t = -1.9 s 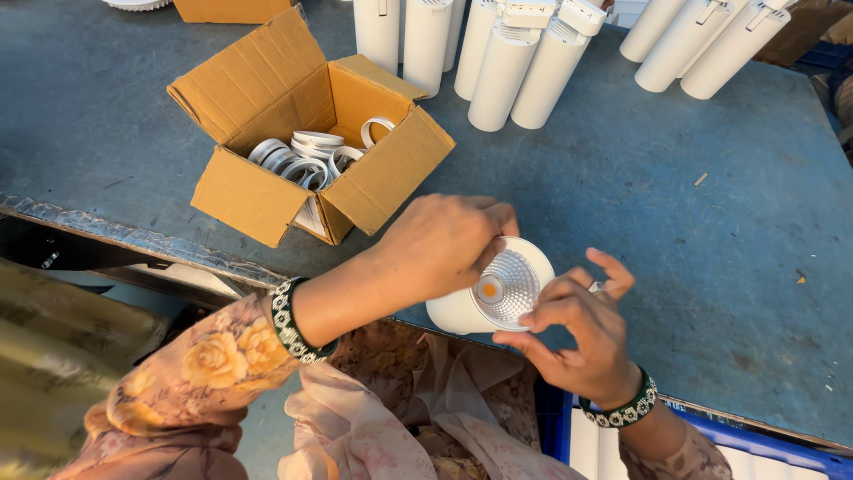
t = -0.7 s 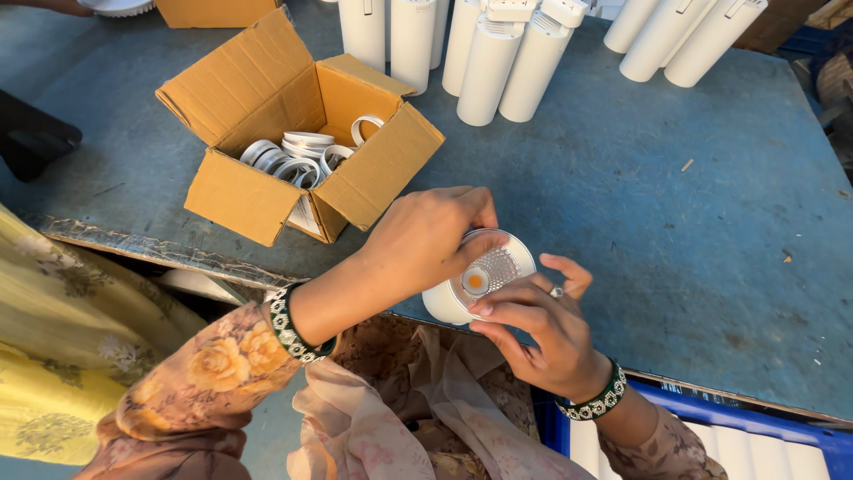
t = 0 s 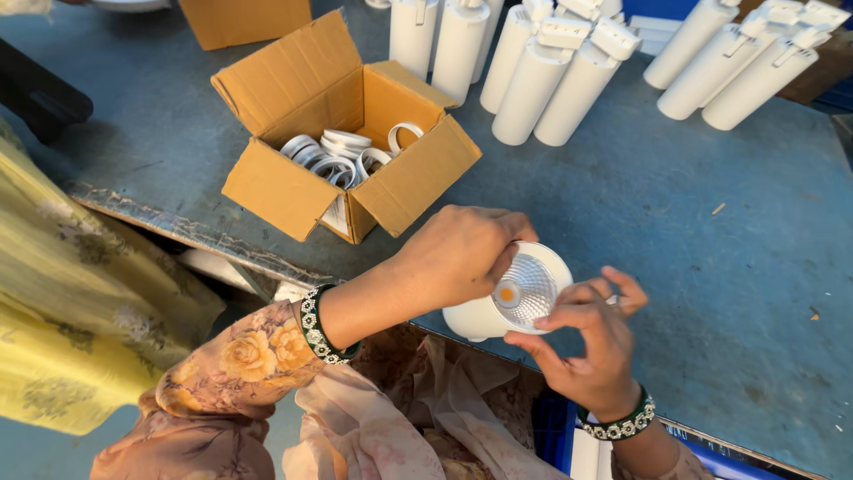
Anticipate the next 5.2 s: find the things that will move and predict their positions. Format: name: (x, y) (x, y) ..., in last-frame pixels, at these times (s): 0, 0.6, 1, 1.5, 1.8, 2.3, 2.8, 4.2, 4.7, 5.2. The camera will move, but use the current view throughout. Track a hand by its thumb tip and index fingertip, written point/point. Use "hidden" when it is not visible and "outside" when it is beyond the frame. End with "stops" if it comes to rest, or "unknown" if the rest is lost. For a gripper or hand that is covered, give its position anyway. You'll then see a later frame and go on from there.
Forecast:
white cylindrical track light: (507, 296) (507, 298) (505, 293) (509, 291) (504, 290) (523, 283) (530, 277) (516, 292) (501, 295) (470, 286)
white threaded ring: hidden hidden hidden hidden hidden hidden hidden (526, 286) (509, 289) (476, 279)
left hand: (513, 252)/(524, 243) (529, 256)/(529, 242) (539, 255)/(522, 231) (531, 265)/(531, 228) (497, 269)/(527, 241) (407, 248)/(404, 232) (414, 191)/(405, 176) (525, 256)/(546, 245) (481, 342)/(485, 320) (495, 309)/(483, 284)
right hand: (505, 339)/(541, 322) (501, 341)/(538, 323) (497, 337)/(526, 316) (500, 327)/(531, 312) (497, 334)/(544, 307) (510, 305)/(573, 249) (512, 301)/(570, 247) (497, 347)/(540, 238) (474, 333)/(524, 250) (453, 314)/(499, 246)

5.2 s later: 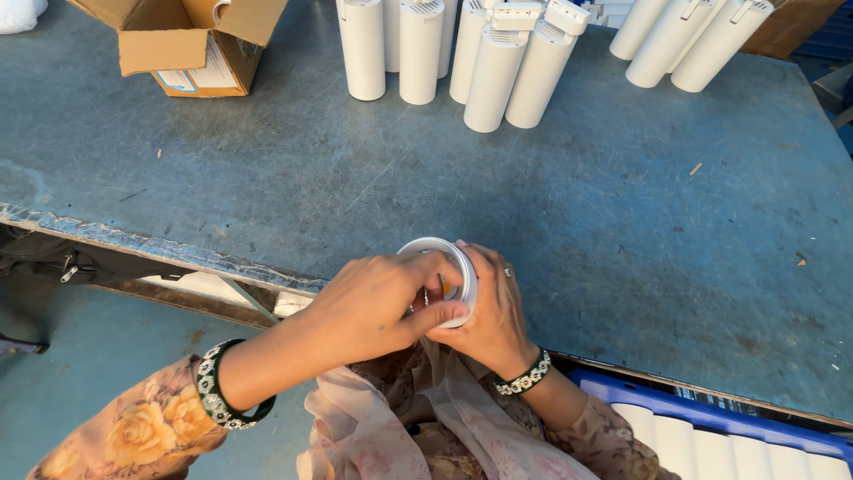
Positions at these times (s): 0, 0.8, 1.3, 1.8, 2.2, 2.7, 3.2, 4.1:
white cylindrical track light: (437, 288) (446, 292) (459, 286) (442, 282) (421, 294) (431, 288) (444, 282) (455, 278)
white threaded ring: (436, 283) (445, 289) (461, 282) (437, 276) (417, 289) (425, 284) (435, 277) (453, 275)
left hand: (456, 313)/(444, 287) (444, 335)/(444, 303) (423, 325)/(439, 313) (449, 294)/(446, 255) (403, 339)/(403, 324) (399, 341)/(405, 315) (421, 333)/(472, 266) (407, 315)/(409, 293)
right hand: (423, 318)/(463, 245) (432, 329)/(467, 248) (441, 326)/(482, 241) (414, 313)/(458, 235) (410, 334)/(437, 249) (414, 321)/(455, 243) (422, 316)/(471, 238) (433, 330)/(475, 238)

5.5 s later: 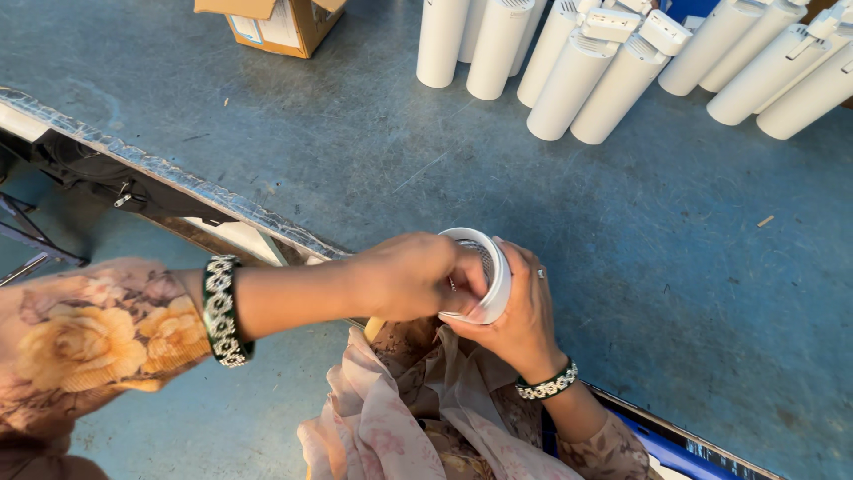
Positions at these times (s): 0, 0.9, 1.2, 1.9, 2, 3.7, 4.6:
white cylindrical track light: (472, 280) (485, 281) (484, 279) (481, 289) (481, 291) (578, 294) (521, 270)
open cardboard box: (277, 17) (277, 17) (277, 17) (277, 17) (277, 17) outside (354, 142)
white threaded ring: (468, 273) (485, 272) (481, 272) (482, 285) (477, 286) (608, 293) (558, 246)
left hand: (474, 311)/(479, 298) (440, 295)/(464, 292) (489, 311)/(485, 293) (441, 319)/(463, 291) (454, 344)/(465, 315) (307, 10)/(307, 5) (413, 232)/(434, 174)
right hand: (443, 315)/(496, 243) (461, 320)/(515, 240) (452, 310)/(510, 243) (457, 330)/(506, 246) (453, 337)/(502, 248) (548, 302)/(577, 283) (502, 292)/(544, 244)

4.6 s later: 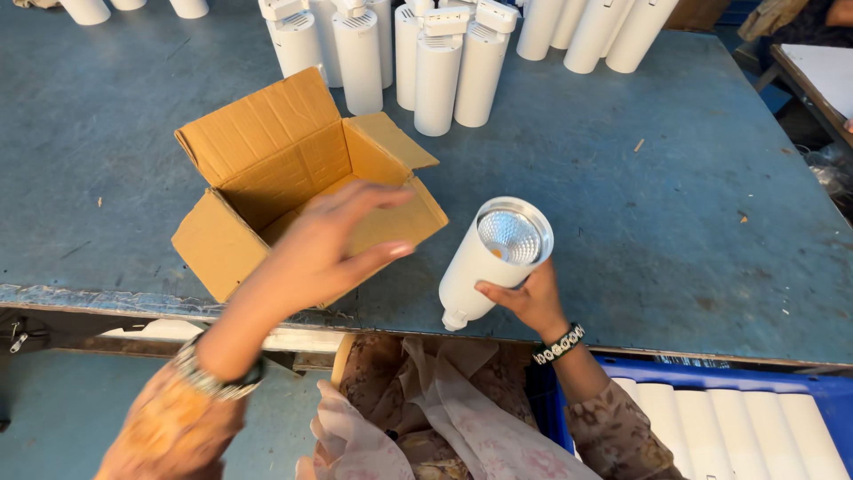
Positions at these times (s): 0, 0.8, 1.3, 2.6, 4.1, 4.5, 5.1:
white cylindrical track light: (490, 261) (497, 271) (489, 273) (524, 279) (589, 421) (575, 420) hidden
white threaded ring: (513, 232) (516, 242) (504, 251) (557, 255) hidden hidden hidden
left hand: (398, 255)/(400, 201) (504, 224)/(520, 218) (490, 241)/(507, 231) (475, 276)/(504, 252) (474, 316)/(478, 311) (464, 320)/(468, 311) (361, 269)/(343, 233)
right hand: (481, 285)/(501, 233) (488, 290)/(528, 248) (483, 307)/(515, 266) (470, 324)/(480, 291) (579, 453)/(619, 439) (571, 388)/(582, 381) (564, 389)/(567, 380)

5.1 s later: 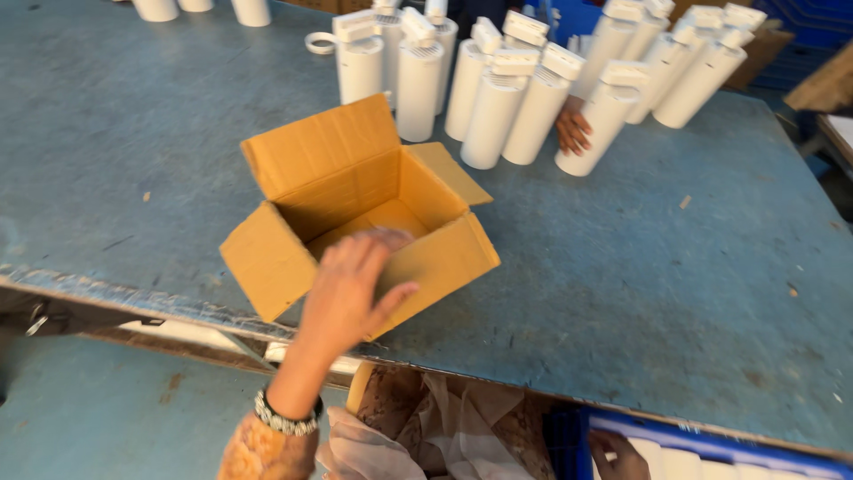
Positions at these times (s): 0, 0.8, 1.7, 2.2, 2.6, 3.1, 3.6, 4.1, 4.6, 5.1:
white cylindrical track light: (598, 123) (598, 123) (601, 134) (594, 247) (535, 309) (574, 325) (552, 328) (549, 345) (564, 343) (572, 342)
left hand: (410, 288)/(395, 250) (471, 334)/(459, 304) (469, 341)/(459, 320) (505, 349)/(465, 285) (537, 334)/(481, 268) (591, 339)/(551, 265) (557, 271)/(558, 254) (563, 286)/(558, 279) (567, 292)/(567, 285) (597, 296)/(577, 281)
right hand: (588, 431)/(591, 421) (557, 247)/(559, 240) (603, 120)/(631, 112) (677, 238)/(674, 240) (590, 296)/(575, 304) (610, 338)/(618, 308) (573, 335)/(596, 325) (569, 337)/(582, 325) (557, 364)/(575, 344) (564, 361)/(582, 347)

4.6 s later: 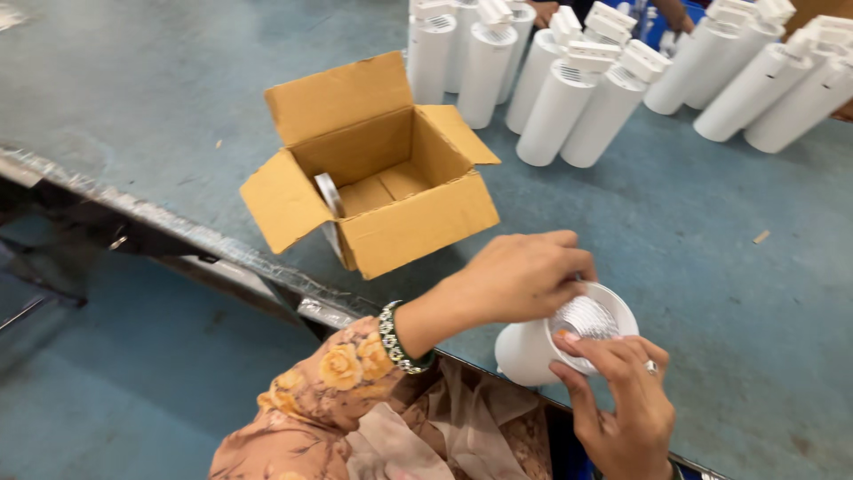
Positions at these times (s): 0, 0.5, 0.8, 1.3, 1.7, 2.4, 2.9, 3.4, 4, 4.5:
white cylindrical track light: (560, 336) (571, 336) (575, 331) (577, 331) (574, 328) (587, 318) (587, 318) (590, 322) (596, 319) (589, 319)
left hand: (581, 289)/(584, 283) (613, 299)/(596, 280) (584, 291)/(607, 285) (601, 278)/(593, 267) (589, 276)/(577, 263) (583, 269)/(598, 260) (588, 277)/(594, 263) (590, 273)/(590, 263) (588, 272)/(597, 262) (574, 279)/(579, 264)
right hand: (555, 359)/(574, 340) (561, 357)/(580, 344) (550, 360)/(593, 354) (553, 353)/(587, 341) (548, 351)/(572, 332) (557, 341)/(605, 318) (560, 348)/(609, 326) (551, 351)/(592, 331) (568, 349)/(615, 324) (559, 353)/(612, 326)

